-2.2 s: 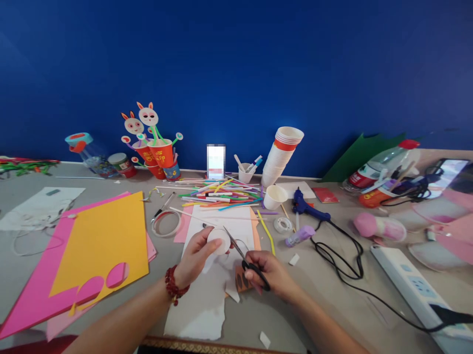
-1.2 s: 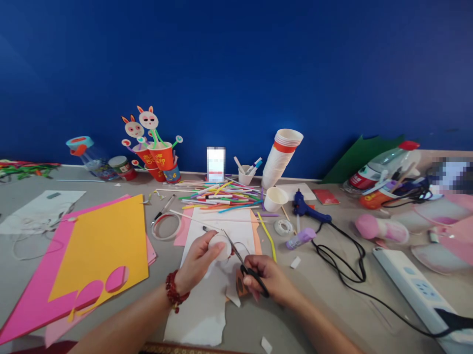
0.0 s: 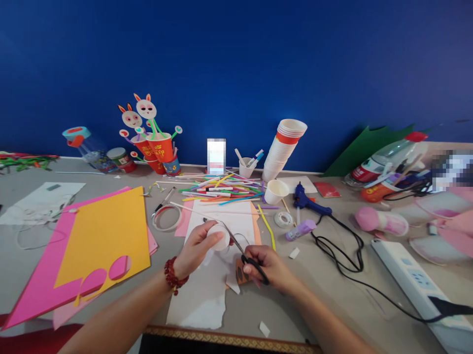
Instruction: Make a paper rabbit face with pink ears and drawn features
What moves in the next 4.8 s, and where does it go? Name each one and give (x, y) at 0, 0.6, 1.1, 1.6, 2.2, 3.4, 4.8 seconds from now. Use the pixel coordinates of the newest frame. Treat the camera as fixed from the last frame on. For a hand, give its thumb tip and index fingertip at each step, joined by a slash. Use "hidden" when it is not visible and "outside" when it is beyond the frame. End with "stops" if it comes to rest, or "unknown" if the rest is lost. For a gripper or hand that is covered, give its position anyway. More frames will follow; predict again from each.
left hand: (223, 232)/(226, 234) (223, 229)/(227, 232) (226, 233)/(232, 237) (225, 233)/(231, 238) (224, 232)/(230, 238) (227, 235)/(232, 243) (223, 232)/(228, 240)

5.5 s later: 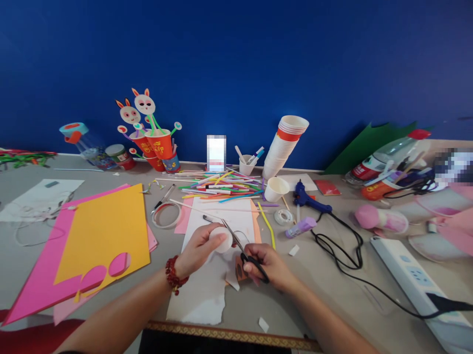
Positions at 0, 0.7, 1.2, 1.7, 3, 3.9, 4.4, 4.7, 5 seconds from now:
black-handled scissors: (245, 254) (244, 254) (244, 254) (243, 254) (248, 247) (265, 246) (288, 267) (292, 270) (298, 276)
white paper circle: (221, 239) (220, 238) (221, 239) (221, 240) (218, 227) (219, 228) (224, 231) (231, 232) (228, 230)
left hand: (227, 234)/(232, 243) (226, 233)/(229, 242) (227, 235)/(231, 244) (227, 234)/(231, 245) (224, 223)/(228, 222) (226, 227)/(226, 228) (227, 226)/(224, 235) (225, 226)/(228, 238) (221, 224)/(224, 239)
right hand: (244, 267)/(251, 267) (244, 269)/(252, 267) (245, 270)/(251, 268) (245, 267)/(250, 269) (247, 256)/(251, 257) (259, 254)/(265, 253) (297, 276)/(294, 271) (254, 257)/(262, 252) (234, 237)/(242, 245)

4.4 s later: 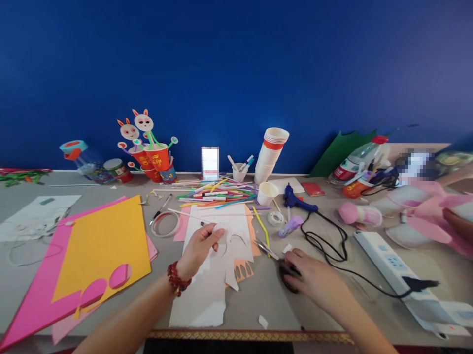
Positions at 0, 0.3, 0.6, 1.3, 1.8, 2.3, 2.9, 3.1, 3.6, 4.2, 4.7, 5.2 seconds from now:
white paper circle: (221, 234) (228, 235) (225, 233) (231, 235) (223, 244) (214, 251) (219, 250) (209, 244) stops
left hand: (223, 229)/(221, 238) (222, 229)/(226, 241) (218, 228)/(221, 241) (217, 233)/(221, 232) (222, 241)/(220, 242) (209, 250)/(211, 244) (211, 248)/(212, 243) (205, 243)/(206, 237) (208, 251)/(211, 242) (182, 214)/(183, 214) (185, 208)/(186, 203) (184, 204)/(181, 204)
right hand: (291, 273)/(288, 269) (250, 257)/(257, 251) (231, 239)/(239, 246) (241, 235)/(248, 247) (239, 241)/(242, 254) (242, 242)/(239, 244) (234, 245)/(234, 246) (240, 240)/(238, 242) (227, 261)/(227, 264) stops

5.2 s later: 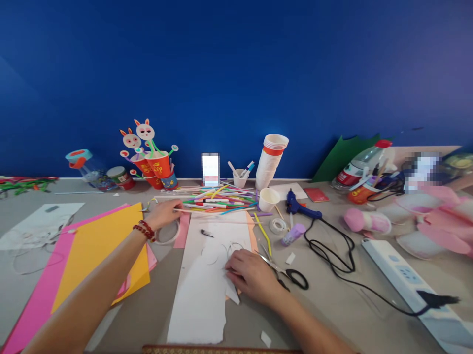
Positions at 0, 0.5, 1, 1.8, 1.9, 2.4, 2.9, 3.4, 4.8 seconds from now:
black-handled scissors: (284, 273) (284, 273) (284, 273) (284, 273) (284, 273) (284, 273) (284, 273) (285, 278) (259, 304)
pink paper strip: (182, 229) (180, 216) (160, 183) (228, 320) (228, 314) (229, 310) (225, 276) (216, 250) (220, 249)
left hand: (184, 211)/(181, 211) (181, 197)/(186, 190) (162, 193)/(178, 188) (233, 267)/(242, 242) (234, 267)/(239, 246) (229, 265)/(232, 277) (239, 282)/(245, 293) (231, 261)/(234, 271) (238, 263)/(244, 273)
right hand: (229, 274)/(228, 272) (230, 274)/(228, 272) (230, 275)/(227, 272) (232, 271)/(238, 276) (235, 267)/(242, 278) (250, 270)/(255, 279) (246, 284)/(249, 292) (290, 291)/(294, 284) (267, 327)/(265, 311)

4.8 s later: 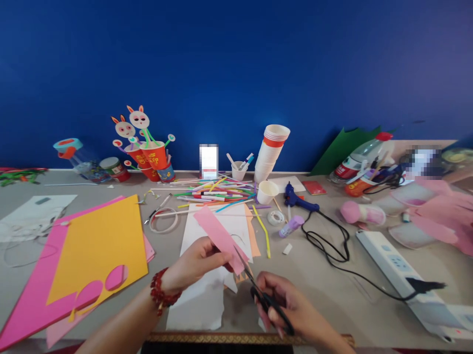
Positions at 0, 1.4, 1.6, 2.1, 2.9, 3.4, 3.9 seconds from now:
black-handled scissors: (259, 293) (257, 293) (258, 295) (261, 260) (270, 244) (256, 288) (253, 282)
pink paper strip: (220, 240) (221, 241) (220, 240) (231, 255) (253, 233) (244, 221) (258, 236)
left hand: (237, 254)/(243, 263) (237, 257)/(245, 262) (236, 255)/(243, 263) (239, 274)/(247, 282) (238, 249)/(239, 263) (226, 236)/(228, 249) (239, 246)/(239, 261)
right hand: (266, 315)/(263, 299) (256, 307)/(265, 300) (256, 316)/(267, 301) (246, 275)/(257, 255) (250, 245)/(260, 242) (251, 307)/(267, 300) (251, 293)/(257, 290)

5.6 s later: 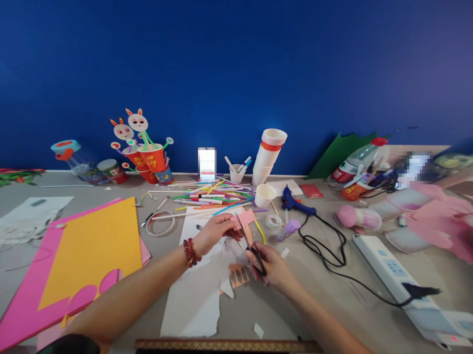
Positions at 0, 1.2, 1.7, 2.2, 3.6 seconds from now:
left hand: (242, 224)/(240, 230) (235, 242)/(238, 256) (237, 247)/(241, 263) (232, 242)/(239, 258) (230, 240)/(229, 252)

